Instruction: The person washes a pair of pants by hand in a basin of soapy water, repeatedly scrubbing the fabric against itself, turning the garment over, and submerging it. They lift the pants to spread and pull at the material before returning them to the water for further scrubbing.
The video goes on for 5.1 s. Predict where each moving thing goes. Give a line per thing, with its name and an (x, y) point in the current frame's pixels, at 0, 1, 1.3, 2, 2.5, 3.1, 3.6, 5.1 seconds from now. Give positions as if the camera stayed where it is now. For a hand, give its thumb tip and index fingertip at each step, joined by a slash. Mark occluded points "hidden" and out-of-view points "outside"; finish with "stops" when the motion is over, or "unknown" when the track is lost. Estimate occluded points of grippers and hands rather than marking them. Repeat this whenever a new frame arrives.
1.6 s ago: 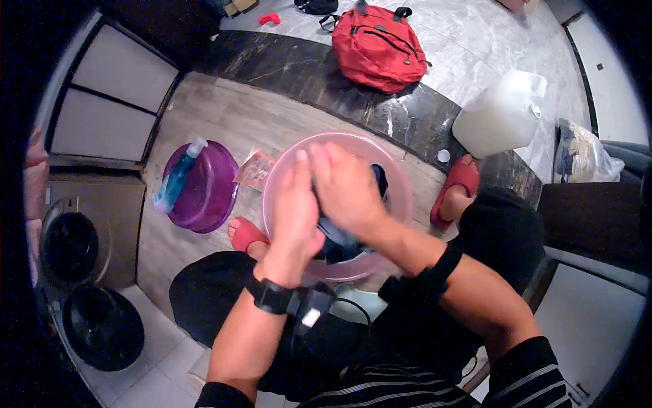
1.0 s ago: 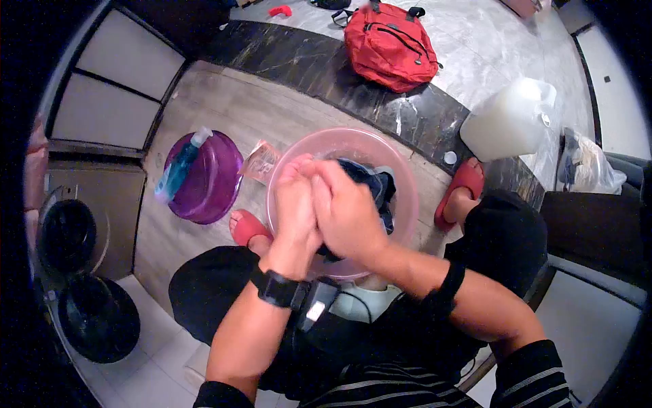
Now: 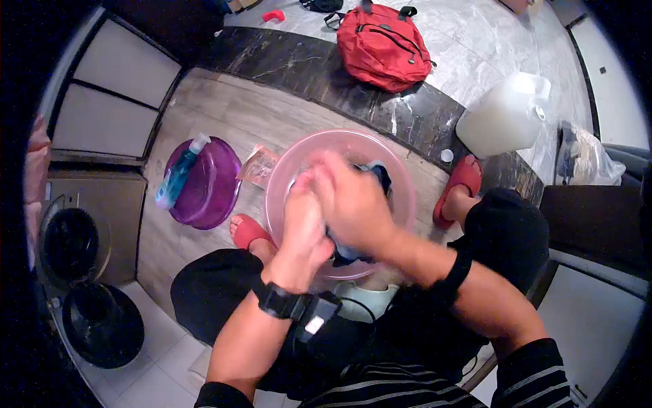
blue-gray pants: (357, 219) (351, 240) (358, 238) (343, 205) (344, 204) (315, 204) (318, 204) (366, 193)
left hand: (321, 176)/(329, 166) (334, 177)/(338, 167) (340, 172)/(349, 166) (292, 155)/(300, 146) (291, 167)/(310, 163) (248, 148)/(274, 150) (230, 147)/(261, 149) (300, 162)/(321, 166)
right hand: (322, 168)/(320, 154) (328, 162)/(327, 152) (340, 149)/(339, 139) (351, 133)/(346, 136) (351, 147)/(340, 141) (338, 205)/(341, 184) (339, 166)/(324, 167) (317, 178)/(316, 166)

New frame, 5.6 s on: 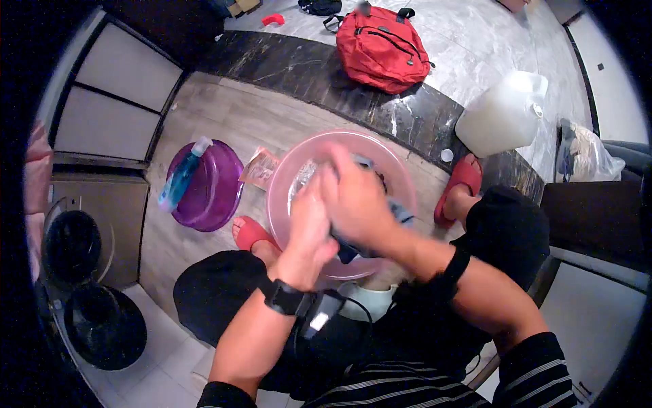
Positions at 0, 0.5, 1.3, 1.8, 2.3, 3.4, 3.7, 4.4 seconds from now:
blue-gray pants: (362, 224) (368, 226) (358, 232) (331, 197) (323, 203) (332, 207) (347, 208) (348, 209)
left hand: (316, 165)/(338, 167) (324, 172)/(348, 170) (332, 172)/(359, 172) (252, 154)/(289, 151) (240, 154)/(280, 153) (285, 168)/(303, 164) (317, 188)/(305, 159) (298, 172)/(319, 176)
right hand: (329, 164)/(329, 143) (329, 169)/(328, 158) (335, 158)/(335, 148) (346, 147)/(342, 148) (348, 189)/(343, 186) (349, 190)/(344, 165) (355, 154)/(353, 161) (353, 146)/(340, 158)

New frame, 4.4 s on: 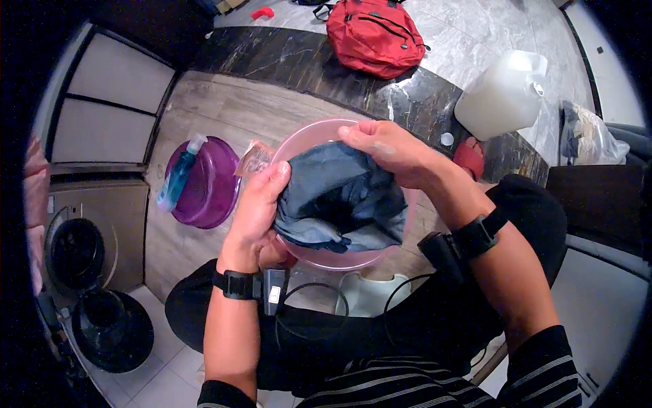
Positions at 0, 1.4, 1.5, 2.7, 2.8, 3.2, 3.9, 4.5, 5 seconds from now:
blue-gray pants: (339, 197) (357, 215) (348, 207) (335, 198) (335, 202) (325, 197) (337, 213) (339, 213) (340, 200)
left hand: (284, 162)/(308, 164) (319, 166)/(344, 173) (314, 162)/(319, 171) (299, 210)/(295, 201) (301, 211)/(299, 203) (272, 210)/(273, 196) (292, 241)/(284, 211) (338, 253)/(321, 196) (339, 239)/(325, 195)
right hand: (340, 130)/(329, 145) (327, 130)/(334, 138) (330, 132)/(336, 135) (347, 150)/(343, 155) (345, 154)/(339, 158) (354, 143)/(349, 145) (358, 166)/(357, 154) (371, 230)/(348, 183) (370, 230)/(362, 183)

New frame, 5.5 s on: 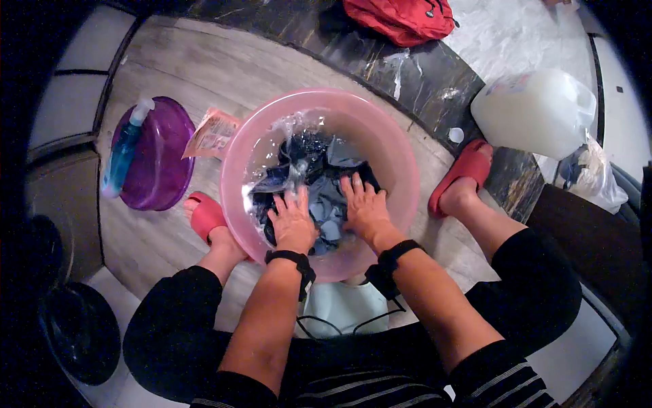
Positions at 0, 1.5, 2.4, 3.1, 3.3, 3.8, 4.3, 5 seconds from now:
blue-gray pants: (321, 194) (331, 241) (339, 255) (374, 209) (345, 275) (345, 281) (349, 279) (325, 282)
left hand: (311, 228)/(300, 186) (255, 272)/(247, 256) (286, 229)/(304, 196) (297, 177)/(322, 179) (315, 196)/(339, 193) (325, 216)/(348, 202) (318, 206)/(350, 209) (216, 241)/(222, 235)
right hand: (348, 220)/(346, 176) (388, 229)/(380, 196) (371, 193)/(350, 191) (316, 223)/(321, 222) (335, 194)/(331, 208) (348, 181)/(337, 200) (347, 175)/(341, 193) (371, 258)/(365, 237)

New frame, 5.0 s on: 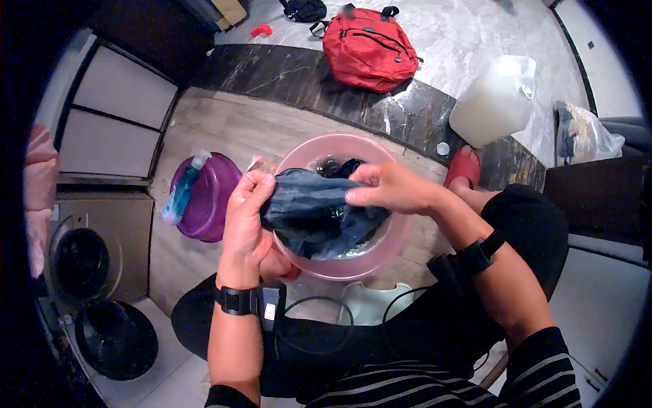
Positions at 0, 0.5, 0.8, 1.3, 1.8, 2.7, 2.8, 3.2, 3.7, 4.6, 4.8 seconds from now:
blue-gray pants: (324, 212) (319, 207) (320, 205) (328, 204) (329, 204) (329, 211) (334, 215) (347, 210) (334, 214) (349, 228) (348, 233)
left hand: (269, 176)/(271, 178) (269, 185)/(259, 174) (273, 186)/(260, 170) (286, 178)/(290, 181) (281, 169)/(288, 182) (300, 182)/(312, 173) (298, 182)/(306, 172) (321, 208)/(318, 191) (297, 172)/(318, 170) (310, 174)/(326, 175) (316, 176)/(332, 177)
right hand: (349, 197)/(351, 197) (351, 209)/(346, 194) (348, 191)/(357, 180) (359, 172)/(355, 163) (349, 159)/(346, 163) (360, 217)/(348, 185) (364, 201)/(357, 180) (355, 177)/(349, 181) (349, 177)/(340, 164) (314, 186)/(327, 198) (325, 165)/(335, 182)

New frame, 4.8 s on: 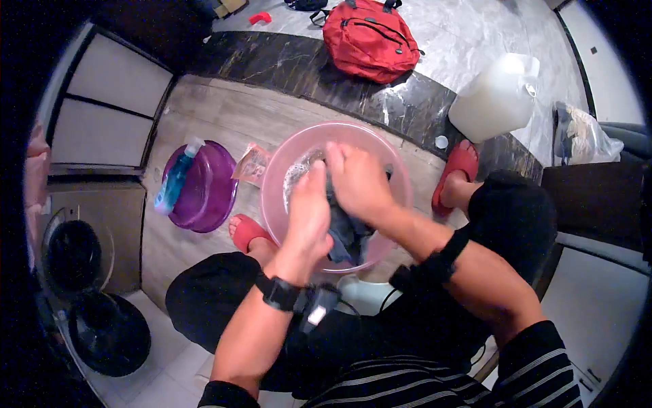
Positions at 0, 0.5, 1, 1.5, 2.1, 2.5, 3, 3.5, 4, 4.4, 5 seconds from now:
blue-gray pants: (346, 224) (352, 213) (331, 205) (326, 203) (350, 195) (347, 194) (356, 220) (351, 233) (359, 189) (352, 233) (348, 213)
left hand: (315, 165)/(331, 166) (338, 168)/(352, 174) (286, 168)/(291, 167) (276, 161)/(290, 163) (320, 208)/(319, 191) (301, 166)/(326, 160) (328, 166)/(350, 172) (316, 171)/(337, 178) (307, 167)/(325, 172) (319, 170)/(340, 170) (318, 167)/(330, 170)
right hand: (324, 152)/(333, 171) (337, 135)/(346, 147) (357, 182)/(352, 162) (347, 174)/(343, 172) (371, 121)/(352, 150) (381, 120)/(366, 140) (343, 145)/(344, 161) (327, 166)/(333, 176) (318, 191)/(327, 207) (328, 161)/(335, 175) (349, 138)/(353, 153)

